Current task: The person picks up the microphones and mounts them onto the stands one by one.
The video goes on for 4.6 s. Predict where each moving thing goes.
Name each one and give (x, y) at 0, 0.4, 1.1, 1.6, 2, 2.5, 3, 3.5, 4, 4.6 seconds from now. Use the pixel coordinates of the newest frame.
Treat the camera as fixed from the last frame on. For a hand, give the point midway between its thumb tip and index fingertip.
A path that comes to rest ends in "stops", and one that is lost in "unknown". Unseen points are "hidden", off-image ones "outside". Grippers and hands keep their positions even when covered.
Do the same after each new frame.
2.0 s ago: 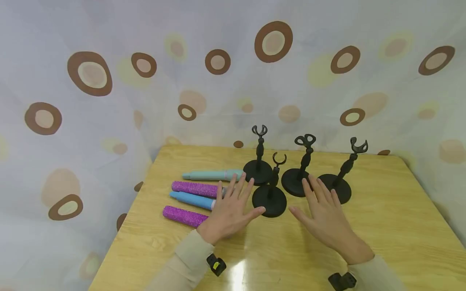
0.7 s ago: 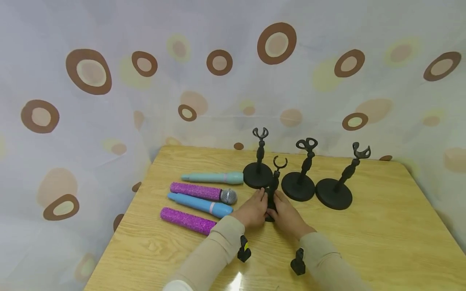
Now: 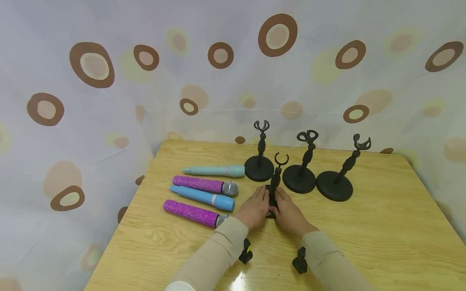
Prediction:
black microphone stand: (274, 186) (274, 190) (275, 200) (276, 207) (276, 212) (277, 217) stops
left hand: (273, 198) (274, 203) (274, 212) (275, 218) (275, 223) (276, 227) (276, 228) (275, 227) (275, 229) (233, 204)
right hand: (276, 195) (277, 200) (276, 207) (276, 214) (276, 219) (277, 222) stops

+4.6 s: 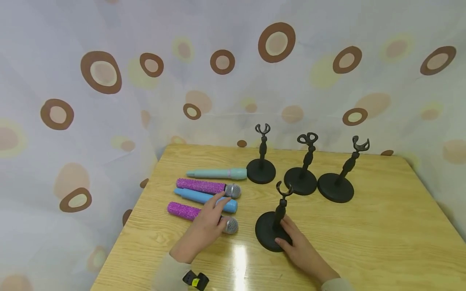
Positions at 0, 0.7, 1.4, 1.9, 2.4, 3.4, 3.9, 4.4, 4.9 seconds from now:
purple glitter microphone: (202, 217) (203, 217) (201, 222) (202, 219) (210, 213) (246, 185) (269, 174) (289, 171) (294, 191)
left hand: (235, 205) (210, 212) (209, 217) (211, 215) (220, 210) (255, 185) (277, 173) (295, 171) (297, 183)

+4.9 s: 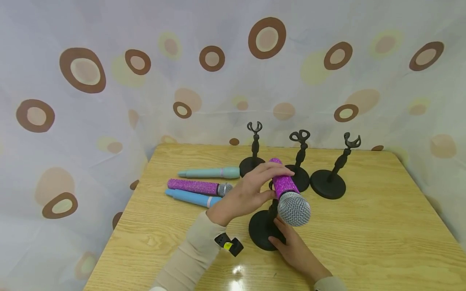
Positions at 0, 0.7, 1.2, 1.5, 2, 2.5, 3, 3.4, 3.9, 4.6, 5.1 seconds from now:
purple glitter microphone: (286, 190) (282, 181) (285, 180) (285, 180) (286, 184) (284, 181) (285, 181) (286, 185) (285, 185) (282, 187) (283, 192)
right hand: (275, 223) (275, 223) (275, 223) (275, 223) (275, 223) (275, 224) (287, 189) (283, 192) (285, 189) (288, 193) (289, 194)

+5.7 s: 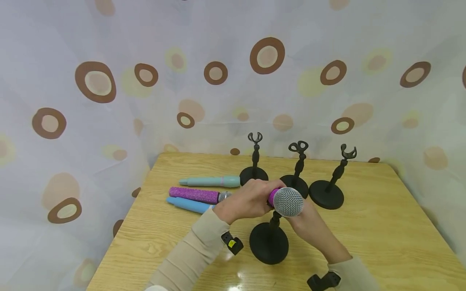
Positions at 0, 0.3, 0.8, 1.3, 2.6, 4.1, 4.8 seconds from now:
left hand: (285, 198) (286, 199) (283, 197) (282, 196) (287, 217) stops
right hand: (282, 200) (280, 202) (277, 202) (278, 202) (276, 232) (275, 235) (273, 238)

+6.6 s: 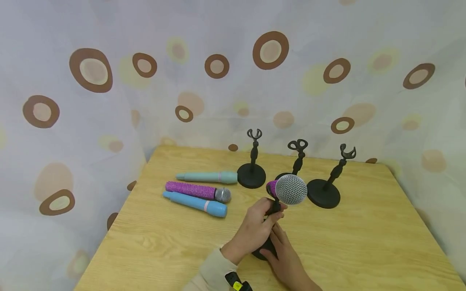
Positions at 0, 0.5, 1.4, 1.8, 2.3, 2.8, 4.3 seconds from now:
purple glitter microphone: (282, 189) (284, 183) (285, 174) (286, 173) (285, 174) (287, 174) (290, 175)
left hand: (288, 208) (290, 204) (290, 197) (291, 197) (291, 198) (289, 200) (291, 216)
right hand: (268, 233) (269, 233) (274, 216) (274, 216) (271, 217) (271, 217) (269, 233)

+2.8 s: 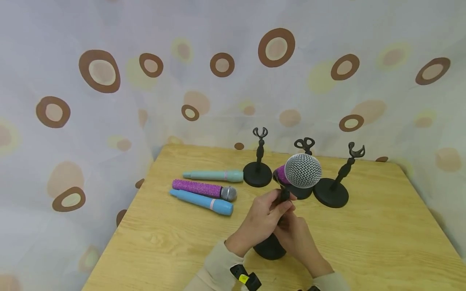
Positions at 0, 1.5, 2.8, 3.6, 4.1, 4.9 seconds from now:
black microphone stand: (278, 217) (280, 218) (279, 218) (293, 205) (311, 202) (331, 204)
purple glitter microphone: (293, 173) (296, 174) (296, 176) (314, 158) (339, 156) (368, 156)
left hand: (295, 200) (297, 215) (272, 238) (283, 225) (297, 221) (315, 223)
right hand: (276, 216) (275, 232) (273, 240) (286, 228) (301, 225) (318, 226)

